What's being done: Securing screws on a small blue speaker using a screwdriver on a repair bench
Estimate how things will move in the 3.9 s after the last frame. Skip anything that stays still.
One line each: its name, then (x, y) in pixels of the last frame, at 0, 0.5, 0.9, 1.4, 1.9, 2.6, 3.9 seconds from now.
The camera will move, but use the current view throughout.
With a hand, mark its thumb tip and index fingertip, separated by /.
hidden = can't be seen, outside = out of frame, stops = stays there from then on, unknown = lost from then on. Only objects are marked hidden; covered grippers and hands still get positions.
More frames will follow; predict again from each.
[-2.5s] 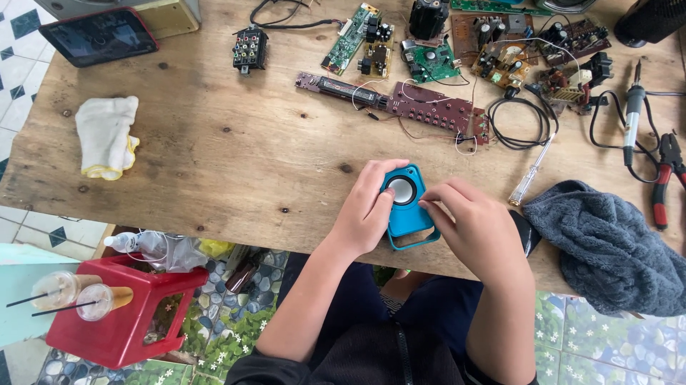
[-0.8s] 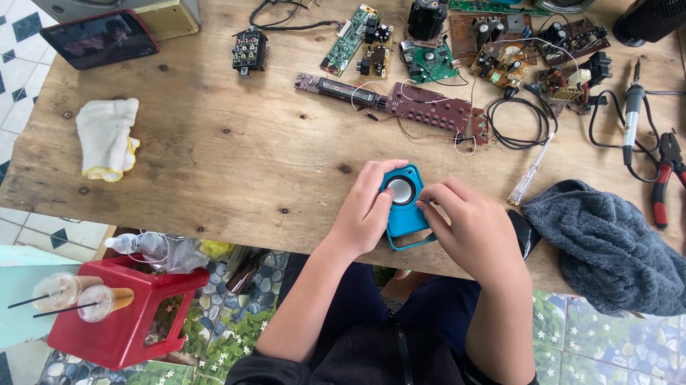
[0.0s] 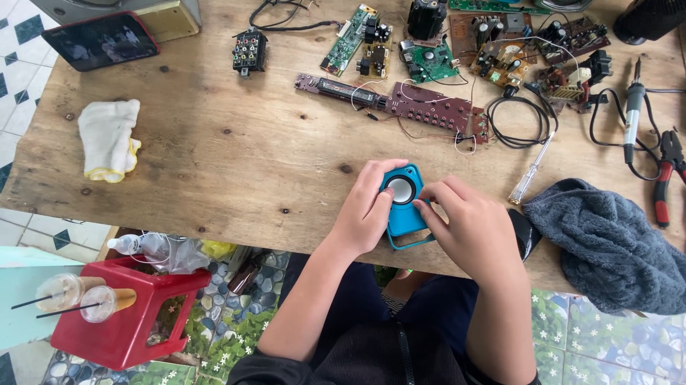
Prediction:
right hand: (425, 206)/(425, 201) (429, 206)/(427, 203) (430, 203)/(427, 201) (423, 203)/(428, 202) (424, 204)/(428, 203) (421, 205)/(423, 204) (546, 190)/(534, 182)

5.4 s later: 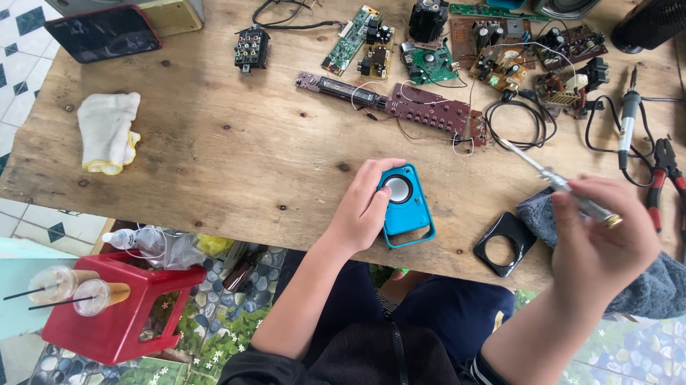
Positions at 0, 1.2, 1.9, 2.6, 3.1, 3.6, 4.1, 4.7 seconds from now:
clear-handled screwdriver: (560, 183) (463, 204) (463, 206) (449, 203) (446, 191) (449, 186) (448, 182) (446, 171)
left hand: (385, 188)/(405, 164) (385, 187)/(405, 164) (385, 189)/(404, 165) (385, 188)/(403, 164) (385, 187)/(405, 164) (386, 186)/(405, 162) (390, 180)/(404, 161) (396, 177)/(404, 161)
right hand: (557, 187)/(575, 183) (464, 206)/(468, 191) (467, 210)/(472, 195) (452, 210)/(469, 183) (445, 191)/(468, 176) (457, 183)/(474, 167) (451, 173)/(466, 155) (435, 175)/(453, 154)

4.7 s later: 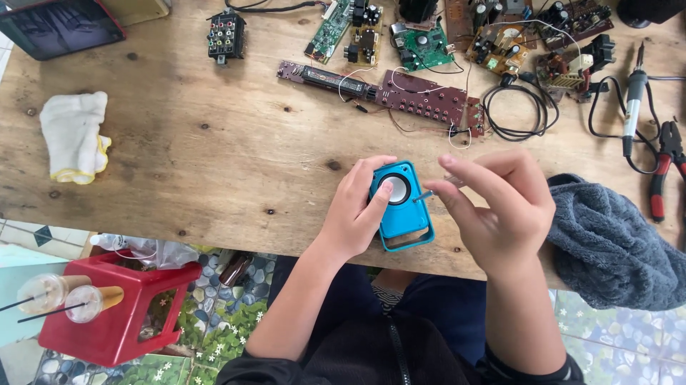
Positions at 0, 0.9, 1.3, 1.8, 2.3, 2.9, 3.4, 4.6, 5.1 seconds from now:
clear-handled screwdriver: (442, 188) (447, 197) (445, 201) (440, 207) (441, 194) stops
right hand: (430, 182)/(448, 160) (453, 189)/(472, 168) (449, 202)/(464, 183) (437, 209)/(452, 203) (450, 203)/(459, 186) (462, 199)/(472, 187) (457, 199)/(463, 184) (445, 200)/(453, 184) (447, 201)/(456, 180)

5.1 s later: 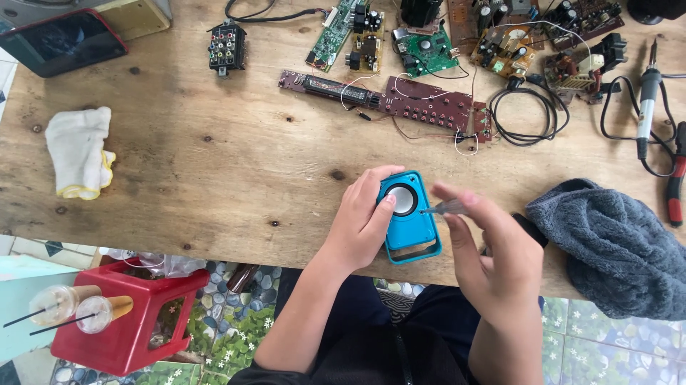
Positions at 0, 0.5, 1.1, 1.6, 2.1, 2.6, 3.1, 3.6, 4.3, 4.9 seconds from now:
small blue speaker: (409, 216) (409, 218) (409, 219) (397, 220) (410, 212) (409, 208) (404, 209) (407, 200) (404, 197) (408, 201)
clear-handled screwdriver: (449, 207) (448, 204) (548, 193) (429, 216) (448, 224) (454, 219) (441, 224) (441, 218) (434, 223) (533, 213)
left hand: (389, 195)/(403, 170) (389, 194)/(402, 171) (387, 195)/(398, 174) (379, 192)/(391, 180) (381, 200)/(385, 169) (384, 197)/(384, 155) (384, 190)/(387, 169) (384, 188)/(389, 161) (388, 193)/(373, 154) (422, 226)/(377, 150)
right hand: (454, 215)/(463, 196) (450, 209)/(467, 192) (526, 199)/(552, 175) (371, 272)/(412, 189) (408, 250)/(424, 180) (413, 244)/(436, 167) (406, 235)/(418, 171) (408, 230)/(424, 172) (401, 237)/(416, 175) (556, 191)/(550, 165)

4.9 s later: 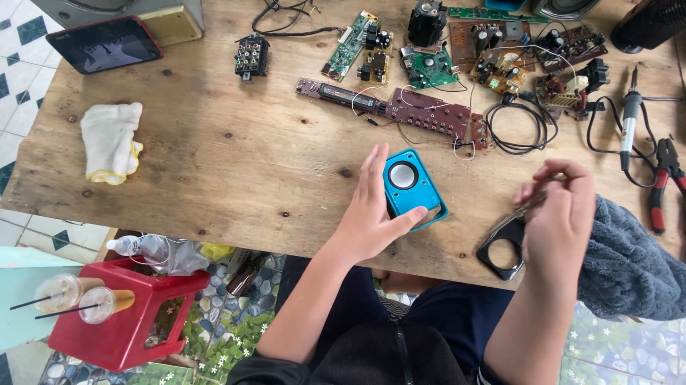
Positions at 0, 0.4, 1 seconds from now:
clear-handled screwdriver: (525, 207) (531, 201) (510, 168)
left hand: (424, 212)/(386, 145) (406, 191)/(392, 149) (429, 233)/(422, 162)
right hand: (546, 187)/(540, 164) (560, 174)/(571, 155) (530, 178)/(542, 163)

